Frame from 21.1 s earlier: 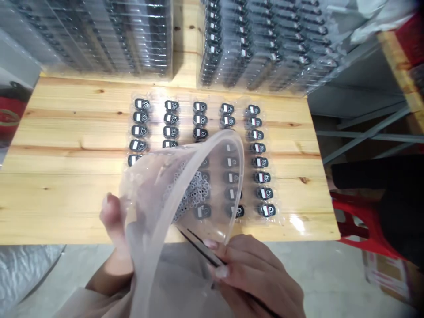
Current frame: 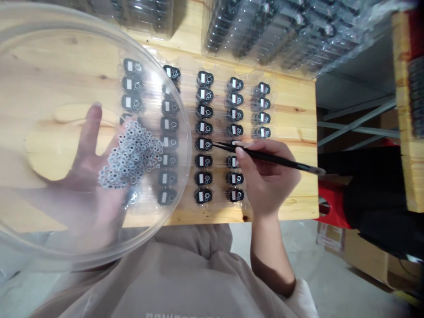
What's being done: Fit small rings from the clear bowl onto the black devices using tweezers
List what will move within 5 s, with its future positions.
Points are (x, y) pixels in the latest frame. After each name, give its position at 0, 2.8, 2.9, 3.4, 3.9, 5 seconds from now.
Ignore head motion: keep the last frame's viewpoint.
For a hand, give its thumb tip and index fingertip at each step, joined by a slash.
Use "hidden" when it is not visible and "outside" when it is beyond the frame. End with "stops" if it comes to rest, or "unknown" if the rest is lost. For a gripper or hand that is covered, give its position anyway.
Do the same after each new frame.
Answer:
clear plastic bowl of small rings: hidden (99, 174) (109, 176) (128, 176) hidden (113, 183)
black tweezers: (266, 157) (312, 150) (257, 175) (218, 186) (265, 185) (249, 119)
right hand: (238, 153)/(246, 148) (253, 144)/(279, 137) (215, 169)/(223, 163) (191, 180)/(182, 180) (215, 175)/(220, 176) (230, 118)/(228, 117)

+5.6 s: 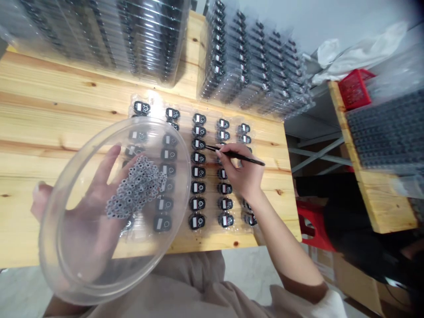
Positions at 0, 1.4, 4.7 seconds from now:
clear plastic bowl of small rings: (114, 210) (128, 207) (132, 211)
black tweezers: (235, 155) (271, 184) (257, 178)
right hand: (220, 152)/(219, 151) (227, 175)/(235, 174) (221, 171)/(230, 170)

